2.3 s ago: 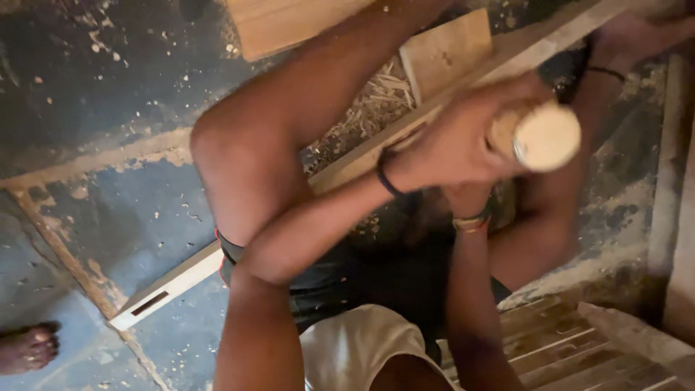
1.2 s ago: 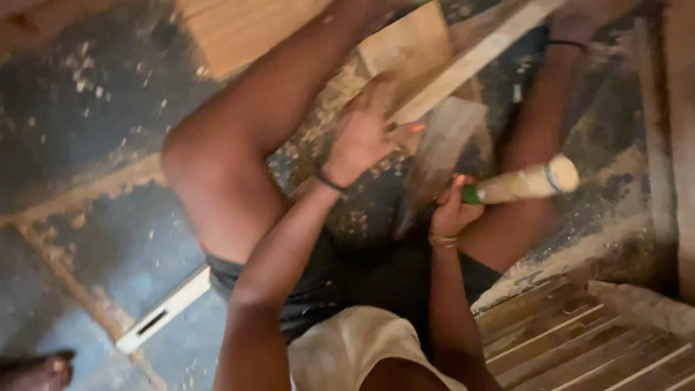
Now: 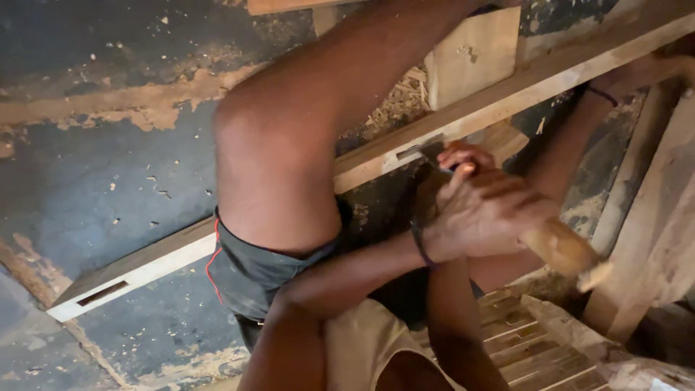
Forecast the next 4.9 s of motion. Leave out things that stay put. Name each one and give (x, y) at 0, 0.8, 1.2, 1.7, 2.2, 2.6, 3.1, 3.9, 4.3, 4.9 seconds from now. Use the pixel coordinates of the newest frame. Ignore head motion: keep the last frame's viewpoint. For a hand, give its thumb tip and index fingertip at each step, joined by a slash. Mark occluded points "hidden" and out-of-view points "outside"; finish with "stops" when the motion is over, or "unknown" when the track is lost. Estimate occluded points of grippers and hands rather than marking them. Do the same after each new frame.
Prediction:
wooden-handled chisel: (510, 217) (508, 213) (493, 183) (504, 171) (497, 174) (493, 194) (463, 182) (493, 207) (499, 200) (495, 191)
left hand: (538, 223)/(546, 207) (532, 222)/(541, 205) (522, 191)/(526, 164) (529, 186)/(538, 160) (529, 181)/(529, 149) (522, 195)/(527, 162) (489, 197)/(490, 167) (500, 208)/(509, 193) (519, 198)/(523, 171) (513, 196)/(516, 172)
right hand: (467, 164)/(463, 153) (456, 161)/(455, 146) (473, 153)/(462, 133) (510, 159)/(493, 139) (487, 178)/(478, 156) (510, 178)/(501, 160) (495, 195)/(486, 177) (549, 263)/(508, 207) (570, 235)/(537, 181) (591, 267)/(562, 185)

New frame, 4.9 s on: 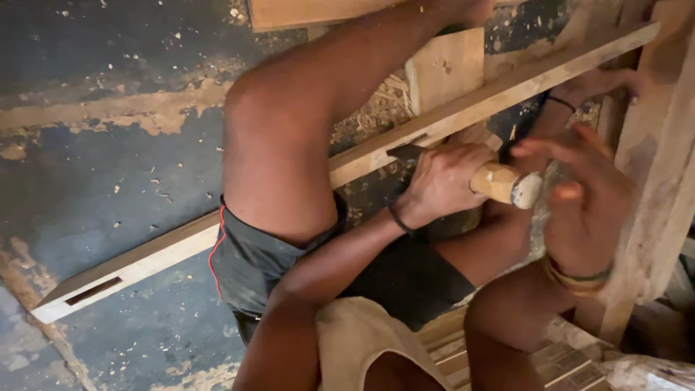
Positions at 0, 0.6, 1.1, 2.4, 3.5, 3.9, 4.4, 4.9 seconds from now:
wooden-handled chisel: (478, 177) (469, 179) (465, 181) (502, 207) (498, 189) (500, 162) (480, 177) (482, 187)
left hand: (494, 181)/(494, 158) (486, 189)/(487, 162) (479, 185)/(481, 167) (523, 214)/(538, 196) (528, 204)/(536, 180) (520, 176)/(525, 144) (501, 185)/(504, 160) (506, 187)/(505, 166)
right hand: (568, 186)/(535, 145) (498, 169)/(479, 155) (504, 180)/(464, 164) (679, 292)/(576, 261) (641, 232)/(563, 225) (657, 191)/(572, 171) (508, 162)/(481, 150) (509, 166)/(480, 153)

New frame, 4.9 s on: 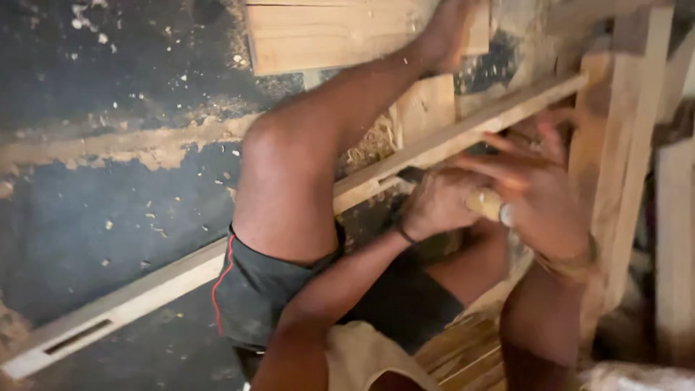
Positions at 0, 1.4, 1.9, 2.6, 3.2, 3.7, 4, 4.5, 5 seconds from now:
wooden-handled chisel: (467, 198) (462, 195) (462, 198) (492, 241) (482, 245) (487, 238) (484, 222) (491, 214) (492, 217)
left hand: (489, 197)/(488, 178) (478, 199)/(478, 185) (475, 206)/(474, 193) (498, 249)/(504, 228) (492, 250)/(497, 235) (497, 242)/(501, 230) (500, 224)/(504, 207) (510, 222)/(510, 190) (509, 224)/(512, 199)
right hand: (499, 172)/(469, 163) (556, 224)/(545, 189) (572, 191)/(605, 155) (583, 296)/(526, 238) (582, 304)/(518, 256) (591, 293)/(528, 250) (587, 246)/(524, 228) (594, 220)/(537, 210) (597, 234)/(542, 222)

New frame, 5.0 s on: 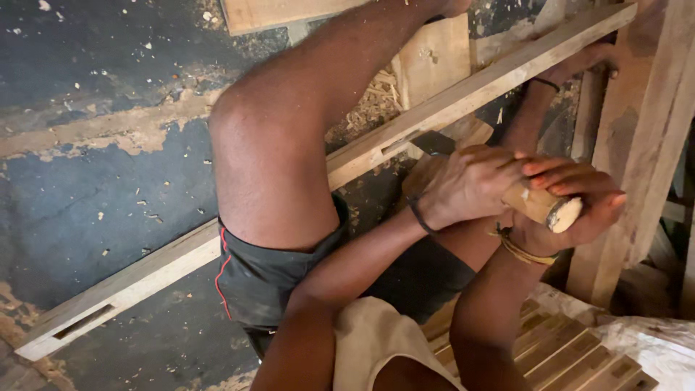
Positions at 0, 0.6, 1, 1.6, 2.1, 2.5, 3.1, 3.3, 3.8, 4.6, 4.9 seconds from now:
wooden-handled chisel: (503, 188) (499, 181) (496, 178) (492, 167) (482, 170) (472, 163) (455, 173) (466, 198) (456, 204) (535, 243) (511, 242)
long wooden rail with mortise slots: (386, 146) (386, 146) (386, 146) (386, 146) (386, 146) (386, 146) (386, 146) (386, 146) (386, 146) (369, 126) (390, 135)
left hand: (522, 194)/(526, 166) (519, 186)/(520, 159) (509, 185)/(518, 147) (509, 171)/(512, 148) (498, 174)/(501, 156) (492, 169)/(493, 149) (470, 177)/(481, 154) (466, 191)/(478, 178) (455, 195)/(456, 185) (377, 130)/(369, 102) (391, 131)/(381, 109)
right hand: (627, 202)/(560, 190) (618, 188)/(555, 179) (613, 175)/(552, 171) (576, 182)/(550, 136) (498, 156)/(472, 138) (500, 146)/(471, 128) (494, 169)/(471, 163) (523, 226)/(479, 200) (525, 259)/(476, 236) (609, 298)/(563, 281) (595, 283)/(548, 279)

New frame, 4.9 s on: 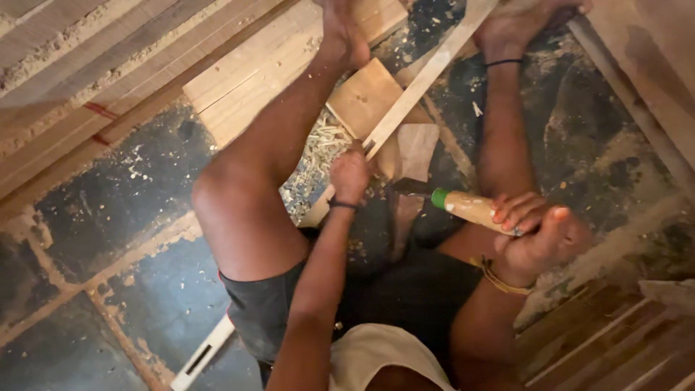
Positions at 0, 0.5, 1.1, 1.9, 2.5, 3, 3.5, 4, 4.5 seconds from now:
wooden-handled chisel: (462, 205) (471, 196) (397, 134) (417, 117) (438, 120) (409, 123) (378, 116) (422, 153) (430, 151)
club-shaped wooden mallet: (412, 177) (412, 177) (412, 177) (415, 195) (432, 202) (425, 195) (421, 186) (413, 195) (411, 189)
left hand: (373, 159)/(358, 145) (409, 176)/(379, 123) (434, 156)/(400, 106) (445, 134)/(440, 107) (449, 143)/(463, 109) (434, 150)/(428, 121) (409, 135)/(399, 118) (441, 177)/(449, 148) (447, 172)/(455, 146)
right hand: (568, 214)/(531, 231) (576, 189)/(535, 212) (540, 182)/(525, 171) (394, 219)/(411, 211) (415, 232)/(407, 228) (402, 224)/(416, 216) (405, 216)/(405, 214) (399, 214)/(401, 211) (395, 207)/(402, 204)

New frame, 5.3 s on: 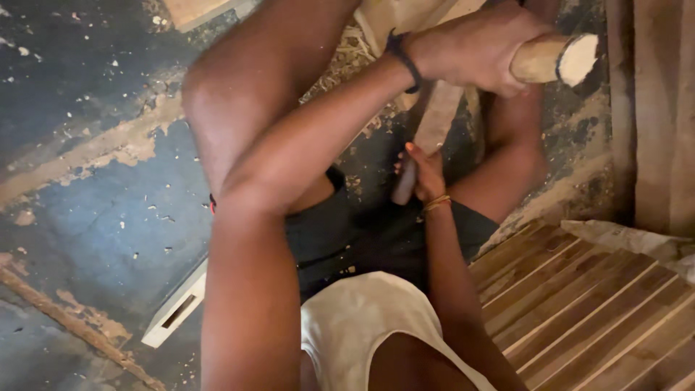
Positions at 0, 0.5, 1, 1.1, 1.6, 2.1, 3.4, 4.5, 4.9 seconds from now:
wooden-handled chisel: (514, 63) (519, 74) (514, 87) (510, 84) (516, 91) (530, 56) (513, 74) (489, 60) (499, 64)
club-shaped wooden mallet: (434, 125) (437, 127) (436, 128) (436, 128) (438, 128) (443, 121) (606, 132) (637, 143) (640, 203)
left hand: (520, 100)/(555, 53) (537, 102)/(547, 72) (528, 115)/(552, 80) (528, 112)/(551, 79) (526, 118)/(550, 85) (541, 90)/(566, 40) (524, 101)/(545, 66) (499, 89)/(528, 54) (506, 94)/(545, 50)
right hand: (409, 146)/(412, 144) (411, 146)/(415, 143) (406, 148)/(416, 142) (407, 148)/(416, 142) (408, 147)/(417, 143) (412, 151)/(419, 148) (509, 172)/(553, 162) (541, 184)/(630, 184) (583, 201)/(622, 203)

